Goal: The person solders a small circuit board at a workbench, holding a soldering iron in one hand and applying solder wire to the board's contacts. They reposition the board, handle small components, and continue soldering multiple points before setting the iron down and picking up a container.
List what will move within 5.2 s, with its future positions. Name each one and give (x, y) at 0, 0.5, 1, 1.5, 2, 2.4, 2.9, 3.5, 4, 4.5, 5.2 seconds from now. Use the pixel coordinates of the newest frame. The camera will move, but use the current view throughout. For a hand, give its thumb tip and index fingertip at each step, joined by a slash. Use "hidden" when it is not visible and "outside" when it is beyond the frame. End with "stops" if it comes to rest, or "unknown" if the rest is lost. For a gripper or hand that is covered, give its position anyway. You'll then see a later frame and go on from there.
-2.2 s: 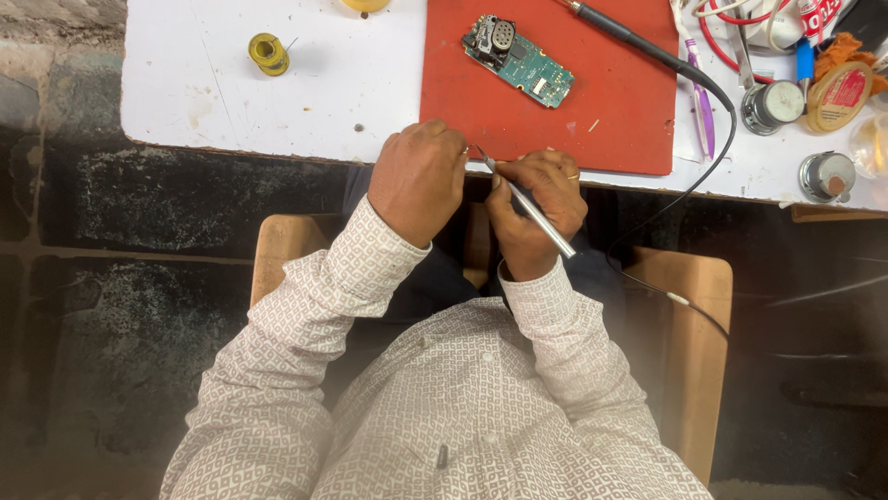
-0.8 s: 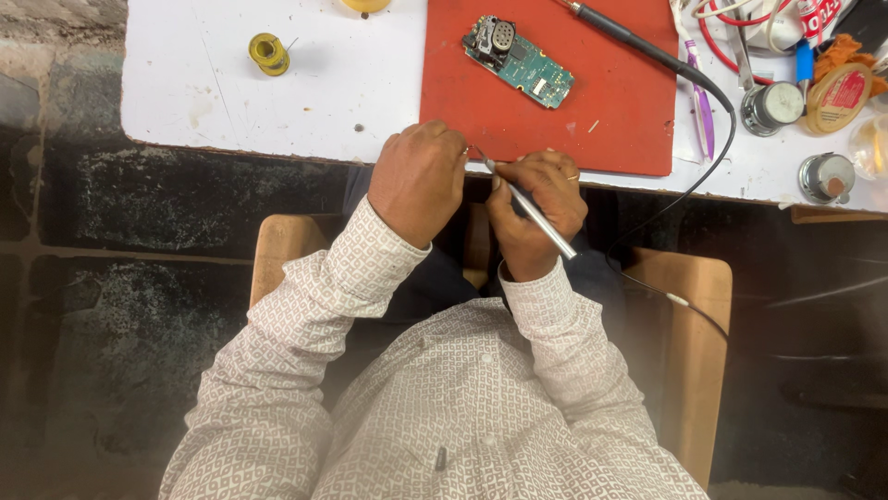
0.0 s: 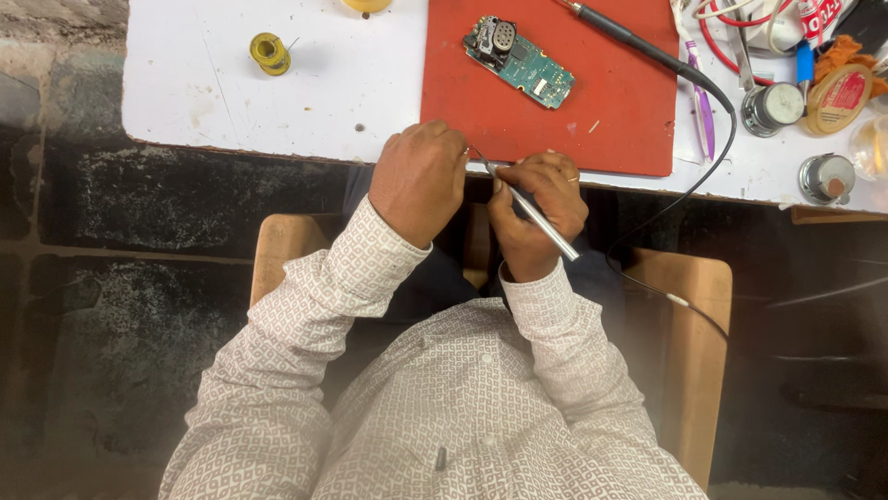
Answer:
silver craft knife: (524, 203) (524, 203) (525, 204) (523, 203) (551, 202) (560, 178) (565, 160) (567, 159) (567, 164) (559, 199) (525, 203)
tiny electronic component: (466, 150) (468, 150) (466, 149) (467, 150) (467, 140) (482, 141) (503, 144) (499, 142) (496, 146) (468, 149) (466, 148)
left hand: (463, 152)/(456, 159) (464, 152)/(456, 159) (463, 152)/(456, 159) (462, 152)/(457, 158) (465, 140)/(454, 148) (476, 144)/(472, 145) (493, 157)/(489, 129) (496, 156)/(486, 142) (491, 155)/(482, 145) (461, 155)/(454, 150) (461, 153)/(447, 161)
right hand: (501, 178)/(503, 173) (499, 176)/(502, 170) (500, 177)/(501, 172) (500, 180)/(502, 172) (525, 175)/(529, 168) (535, 152)/(535, 132) (513, 140)/(529, 123) (517, 139)/(532, 117) (526, 140)/(537, 124) (532, 174)/(534, 159) (498, 182)/(499, 167)

